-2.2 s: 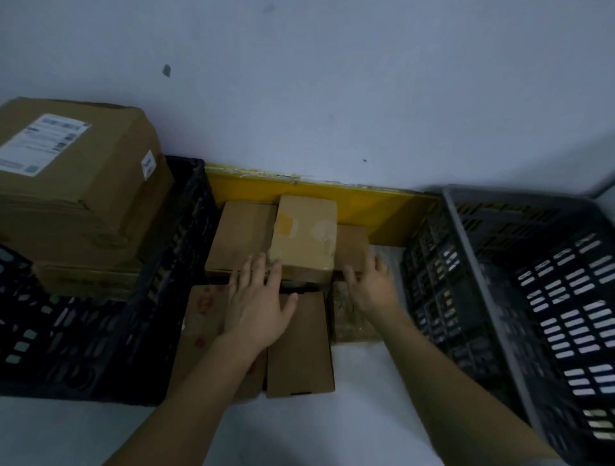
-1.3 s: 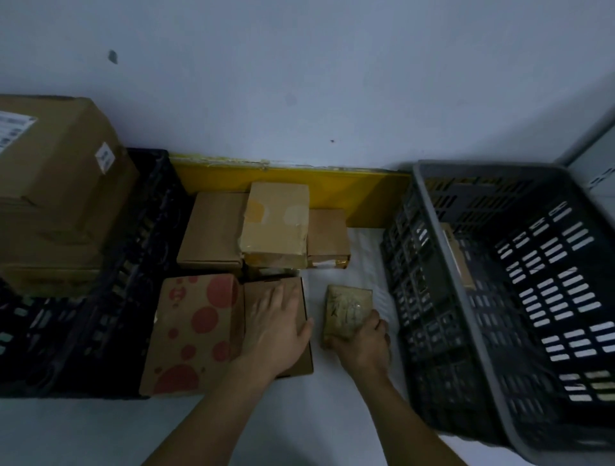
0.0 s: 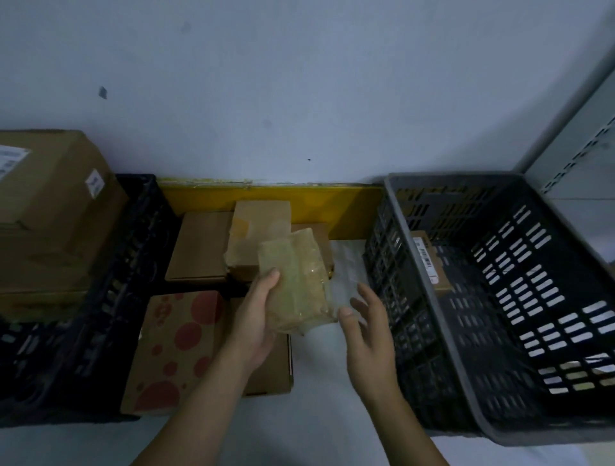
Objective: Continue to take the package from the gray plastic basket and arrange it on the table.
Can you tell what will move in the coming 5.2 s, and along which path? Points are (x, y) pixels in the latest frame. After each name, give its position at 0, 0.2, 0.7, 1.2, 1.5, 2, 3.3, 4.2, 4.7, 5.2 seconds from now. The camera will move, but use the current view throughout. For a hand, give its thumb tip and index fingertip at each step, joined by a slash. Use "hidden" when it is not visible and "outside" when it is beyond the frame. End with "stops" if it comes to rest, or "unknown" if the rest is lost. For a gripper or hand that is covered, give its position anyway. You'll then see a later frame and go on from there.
small tape-wrapped yellowish box: (296, 281) (303, 279) (333, 277) (374, 266) (483, 254) (508, 237) (454, 241) (451, 251) stops
flat cardboard box with label and red-marked stickers: (264, 354) (264, 354) (264, 354) (264, 354) (264, 354) (264, 354) (264, 354) (264, 354) (264, 354) (255, 336)
left hand: (277, 274)/(286, 268) (272, 273)/(292, 274) (318, 268)/(301, 240) (360, 264)/(331, 218) (471, 257)/(437, 210) (462, 260)/(433, 217) (439, 252)/(407, 221) (268, 344)/(240, 308) (244, 369)/(224, 341) (233, 386)/(219, 358)
right hand: (345, 307)/(357, 284) (314, 309)/(340, 269) (313, 319)/(374, 267) (341, 324)/(409, 256) (445, 307)/(519, 241) (487, 264)/(526, 227) (443, 253)/(459, 234) (311, 320)/(329, 277) (277, 372)/(295, 333) (271, 362)/(287, 340)

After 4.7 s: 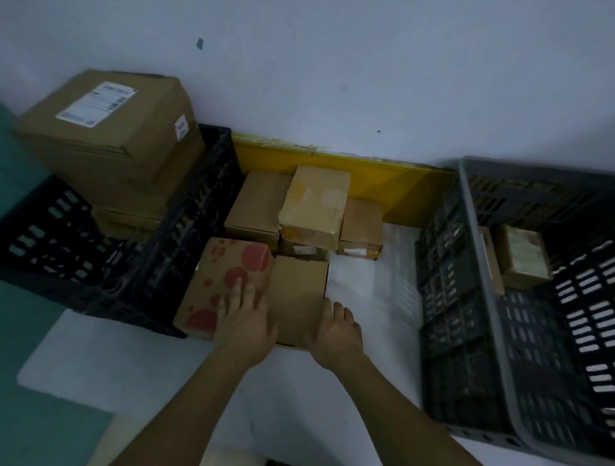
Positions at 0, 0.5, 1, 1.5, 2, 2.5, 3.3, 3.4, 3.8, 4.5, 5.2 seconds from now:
flat cardboard box with label and red-marked stickers: (297, 300) (294, 294) (283, 270) (290, 254) (297, 282) (333, 243) (499, 280) (535, 282) (612, 301) (469, 360) (467, 362)
left hand: (278, 320)/(265, 291) (266, 332)/(258, 306) (300, 275)/(299, 262) (273, 258)/(284, 247) (320, 246)/(313, 185) (317, 213)/(329, 208) (452, 241)/(453, 204) (481, 247)/(486, 209) (527, 288)/(511, 251) (507, 298)/(478, 258) (513, 297)/(484, 254)
right hand: (306, 332)/(330, 302) (303, 321)/(321, 307) (272, 320)/(293, 290) (312, 302)/(341, 277) (352, 280)/(336, 254) (388, 255)/(436, 218) (529, 317)/(567, 267) (566, 325)/(601, 267) outside (487, 374)/(478, 336) (483, 359)/(479, 324)

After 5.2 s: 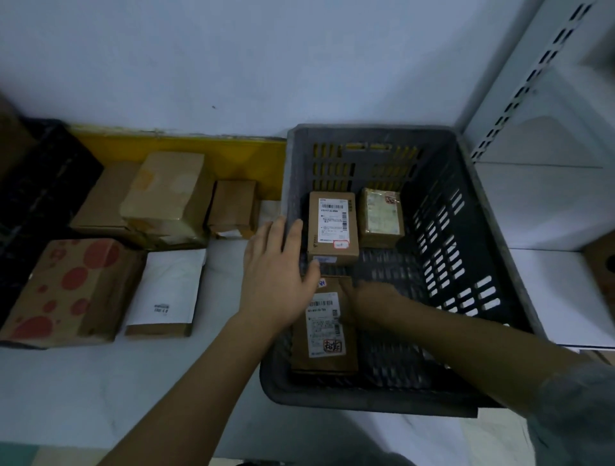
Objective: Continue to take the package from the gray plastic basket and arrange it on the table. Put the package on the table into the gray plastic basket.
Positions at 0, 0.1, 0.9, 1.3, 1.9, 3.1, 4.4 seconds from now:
white padded envelope: (167, 286) (167, 286) (167, 286) (167, 286) (158, 284) (54, 282) (158, 198)
left hand: (316, 259)/(296, 222) (315, 253)/(293, 216) (123, 311)/(115, 274) (118, 319)/(112, 285) (116, 304)/(115, 278) (63, 228)/(44, 178) (191, 217)/(188, 202)
right hand: (339, 320)/(344, 287) (339, 297)/(346, 262) (155, 305)/(194, 264) (171, 318)/(205, 291) (180, 304)/(186, 299) (162, 267)/(121, 241) (246, 252)/(247, 200)

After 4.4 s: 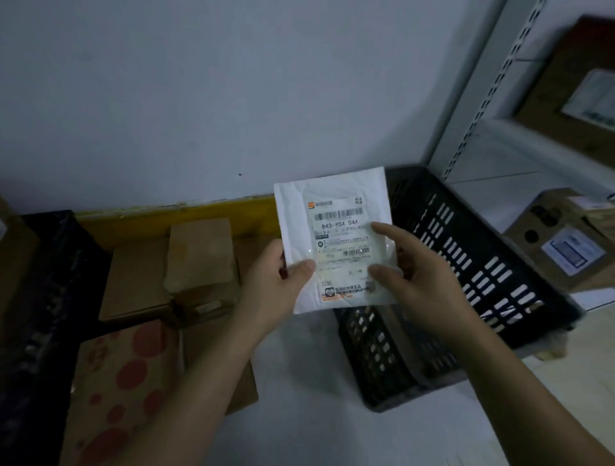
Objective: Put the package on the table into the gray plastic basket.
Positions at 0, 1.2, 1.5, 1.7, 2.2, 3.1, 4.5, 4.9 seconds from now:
white padded envelope: (337, 239) (386, 327) (392, 326) (414, 335) stops
flat cardboard box with white label: (221, 363) (221, 363) (221, 363) (221, 363) (221, 363) (214, 359) (203, 316) (232, 344)
left hand: (310, 259)/(305, 248) (380, 292)/(359, 270) (383, 289)/(360, 259) (385, 271)/(348, 247) (250, 325)/(220, 299) (185, 400)/(169, 363) (179, 307)/(151, 293) (226, 329)/(228, 302)
right hand: (376, 272)/(375, 231) (396, 360)/(376, 311) (393, 355)/(373, 304) (383, 304)/(371, 262) (296, 297)/(298, 255) (224, 388)/(248, 359) (255, 334)/(256, 302) (244, 302)/(242, 264)

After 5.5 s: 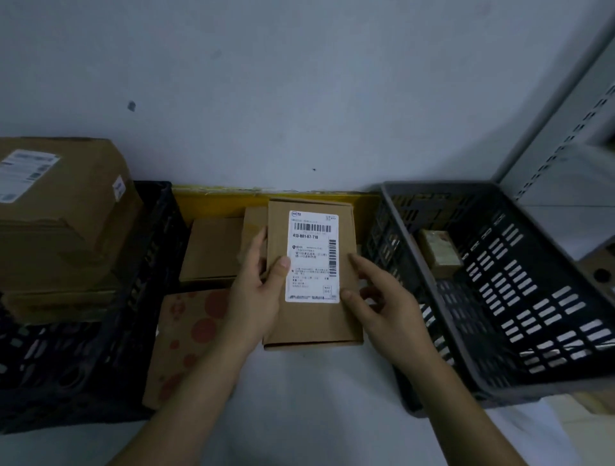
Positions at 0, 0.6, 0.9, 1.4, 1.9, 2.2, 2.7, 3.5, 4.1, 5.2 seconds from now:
flat cardboard box with white label: (312, 273) (469, 262) (516, 265) (462, 321) (430, 336) (432, 337) (445, 338) stops
cardboard box with red dots: (189, 346) (189, 346) (189, 346) (189, 346) (189, 346) (189, 346) (189, 346) (189, 346) (211, 323) (217, 295)
left hand: (284, 260)/(267, 229) (430, 255)/(407, 218) (464, 278)/(442, 253) (445, 298)/(428, 274) (444, 293)/(427, 276) (442, 292)/(426, 276) (400, 285)/(371, 258) (232, 366)/(186, 346) (237, 353)/(193, 321) (189, 315)/(161, 281)
right hand: (347, 295)/(356, 255) (488, 275)/(500, 222) (528, 276)/(532, 231) (469, 328)/(453, 281) (440, 357)/(424, 306) (436, 353)/(421, 308) (449, 267)/(448, 238) (261, 371)/(275, 330) (252, 352)/(266, 325) (238, 351)/(280, 305)

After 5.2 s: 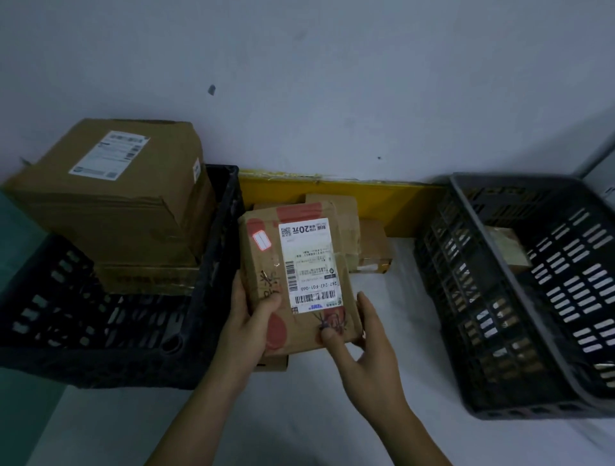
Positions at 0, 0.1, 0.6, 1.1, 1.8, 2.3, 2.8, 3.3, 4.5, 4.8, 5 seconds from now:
cardboard box with red dots: (300, 278) (302, 276) (328, 292) (364, 310) (370, 270) (429, 275) outside (584, 315) (587, 346) stops
left hand: (277, 295)/(243, 261) (281, 295)/(252, 262) (305, 273)/(275, 218) (354, 270)/(345, 235) (340, 238)/(346, 240) (382, 253)/(400, 252) (588, 253)/(559, 235) (568, 291)/(521, 259) (551, 295)/(515, 262) (537, 285)/(488, 256) (487, 294)/(441, 263)
right hand: (324, 333)/(357, 292) (331, 331)/(349, 297) (374, 298)/(376, 252) (381, 248)/(379, 205) (398, 303)/(395, 275) (471, 303)/(463, 277) outside (589, 294)/(588, 297) (555, 343)/(531, 291) (542, 287)/(536, 254) (534, 271)/(527, 239)

